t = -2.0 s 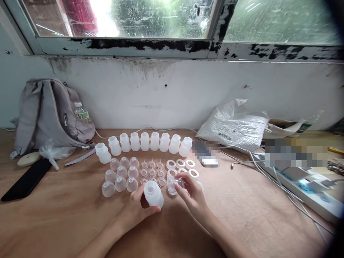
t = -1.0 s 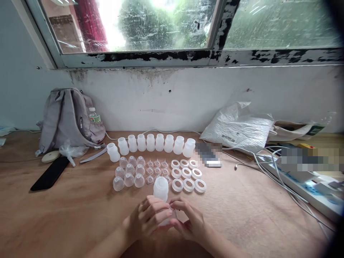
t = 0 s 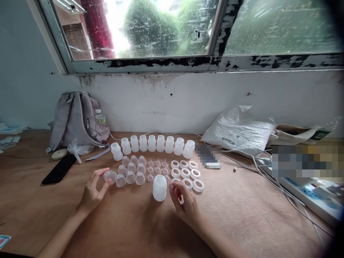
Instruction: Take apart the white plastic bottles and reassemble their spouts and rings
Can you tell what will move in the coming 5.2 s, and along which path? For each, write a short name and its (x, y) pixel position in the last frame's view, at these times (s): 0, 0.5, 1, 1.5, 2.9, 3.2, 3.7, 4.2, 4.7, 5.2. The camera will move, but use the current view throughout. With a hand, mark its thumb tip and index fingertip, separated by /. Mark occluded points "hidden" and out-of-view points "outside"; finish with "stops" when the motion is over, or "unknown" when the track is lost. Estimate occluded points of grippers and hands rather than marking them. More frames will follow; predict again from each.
white plastic bottle: (160, 188) (160, 188) (160, 188) (162, 206) (155, 207) (156, 209) (154, 205) (150, 186) (109, 153) (107, 157)
white screw ring: (160, 181) (160, 181) (160, 181) (169, 189) (169, 190) (170, 192) (168, 189) (174, 182) (170, 183) (167, 190)
clear silicone spout: (160, 178) (160, 178) (160, 178) (171, 184) (173, 184) (173, 187) (172, 183) (177, 179) (173, 180) (170, 185)
left hand: (109, 178)/(108, 168) (112, 177)/(112, 170) (155, 195)/(152, 176) (172, 208)/(168, 198) (162, 195)/(173, 204) (163, 192)/(174, 204) (160, 186)/(171, 202) (155, 183)/(160, 180) (114, 156)/(107, 149) (112, 160)/(103, 153)
right hand: (173, 192)/(171, 186) (171, 192)/(170, 185) (170, 193)/(169, 180) (170, 187)/(167, 185) (174, 179)/(174, 183) (173, 178)/(178, 190) (174, 180)/(174, 184) (181, 175)/(179, 174) (177, 178)/(175, 177) (174, 181)/(172, 182)

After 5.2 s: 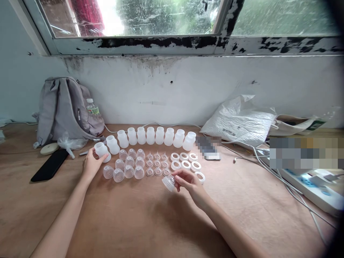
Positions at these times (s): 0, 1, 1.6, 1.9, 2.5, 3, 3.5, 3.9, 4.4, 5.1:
white screw ring: (168, 184) (163, 190) (163, 191) (163, 192) (158, 182) (158, 182) (145, 166) (149, 169) (193, 163) (206, 166)
clear silicone spout: (172, 180) (170, 188) (169, 188) (168, 188) (165, 182) (166, 184) (156, 183) (148, 181) (151, 181) (151, 184)
left hand: (108, 154)/(98, 147) (166, 194)/(168, 183) (163, 195)/(167, 185) (162, 196)/(166, 188) (159, 187)/(161, 177) (160, 186)/(161, 175) (143, 173)/(145, 166) (147, 175)/(147, 166) (155, 182)/(158, 172) (154, 183)/(157, 180)
right hand: (176, 176)/(174, 176) (168, 188)/(167, 188) (171, 192)/(168, 190) (172, 195)/(169, 191) (170, 185)/(166, 179) (169, 184)/(166, 184) (161, 183)/(158, 182) (157, 178)/(154, 166) (193, 170)/(190, 167) (190, 167)/(185, 164)

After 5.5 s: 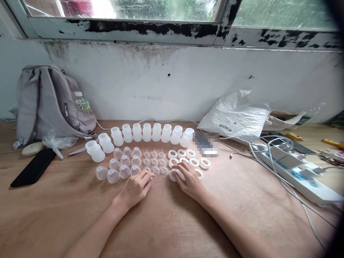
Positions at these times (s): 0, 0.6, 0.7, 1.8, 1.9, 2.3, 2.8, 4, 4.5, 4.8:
clear silicone spout: (150, 179) (151, 179) (151, 179) (164, 172) (165, 171) (165, 172) (165, 186) (165, 186) (167, 182) (166, 185)
white screw ring: (174, 175) (174, 175) (174, 175) (174, 175) (174, 175) (174, 175) (175, 176) (169, 180) (166, 182) (166, 185)
left hand: (150, 181)/(155, 178) (151, 181)/(153, 173) (152, 181)/(154, 174) (166, 173)/(169, 167) (167, 172)/(169, 164) (163, 173)/(168, 168) (154, 179)/(159, 177) (155, 180)/(160, 177) (155, 180)/(161, 177) (158, 181)/(161, 178)
right hand: (175, 172)/(171, 169) (171, 175)/(168, 170) (170, 176)/(167, 166) (183, 169)/(178, 158) (185, 168)/(180, 157) (184, 176)/(176, 169) (174, 178)/(171, 174) (168, 188)/(171, 192) (166, 189)/(166, 177) (164, 192)/(162, 181)

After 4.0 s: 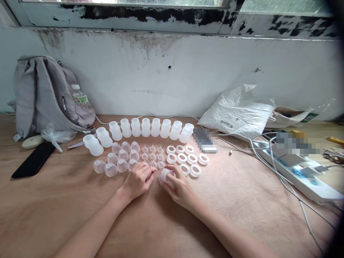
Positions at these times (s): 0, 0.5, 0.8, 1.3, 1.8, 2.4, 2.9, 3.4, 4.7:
clear silicone spout: (161, 181) (163, 177) (163, 179) (165, 178) (169, 173) (167, 176) (166, 176) (163, 173) (163, 182)
left hand: (151, 174)/(156, 172) (151, 174)/(157, 172) (154, 175)/(158, 172) (164, 174)/(164, 176) (165, 169)/(166, 166) (166, 180)/(165, 177) (162, 176)/(164, 173) (160, 171)/(162, 168) (161, 186)/(166, 173)
right hand: (164, 182)/(167, 186) (162, 183)/(163, 171) (161, 186)/(159, 175) (164, 183)/(162, 173) (172, 171)/(173, 172) (169, 175)/(171, 172) (167, 173)/(168, 172) (171, 167)/(165, 167) (165, 187)/(164, 176)

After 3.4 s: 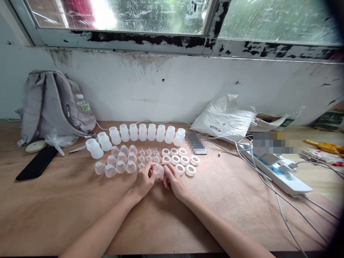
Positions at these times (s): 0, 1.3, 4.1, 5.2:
clear silicone spout: (158, 172) (159, 181) (148, 172) (146, 172)
white screw ring: (158, 172) (160, 180) (149, 174) (148, 174)
white plastic bottle: (179, 137) (179, 137) (172, 115) (178, 125)
left hand: (156, 171)/(158, 168) (157, 185)/(161, 172) (155, 177)/(148, 172) (154, 175)/(148, 171)
right hand: (165, 166)/(160, 167) (160, 184)/(159, 175) (170, 119)/(175, 114) (173, 140)/(173, 131)

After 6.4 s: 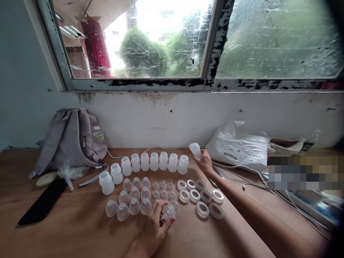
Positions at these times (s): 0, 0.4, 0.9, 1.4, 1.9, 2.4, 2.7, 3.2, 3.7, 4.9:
clear silicone spout: (167, 212) (163, 210) (169, 215) (168, 213) (168, 212) (165, 217) (167, 216) (163, 211) (160, 209) (161, 218)
white plastic bottle: (196, 150) (191, 199) (191, 202) (190, 203) (191, 203) (188, 207) (188, 205) (186, 206) (183, 206) (184, 213)
left hand: (172, 217)/(170, 206) (168, 209)/(168, 200) (170, 210)/(172, 211) (171, 214)/(168, 211) (167, 213)/(165, 204) (173, 215)/(169, 208) (174, 214)/(171, 206) (168, 208)/(167, 202) (171, 214)/(167, 201) (168, 209)/(163, 214)
right hand: (194, 155)/(200, 151) (191, 201)/(191, 193) (190, 211)/(187, 201) (188, 211)/(186, 203) (191, 210)/(185, 202) (187, 217)/(183, 205) (193, 206)/(188, 192) (197, 215)/(190, 192) (192, 205)/(190, 201) (195, 223)/(193, 208)

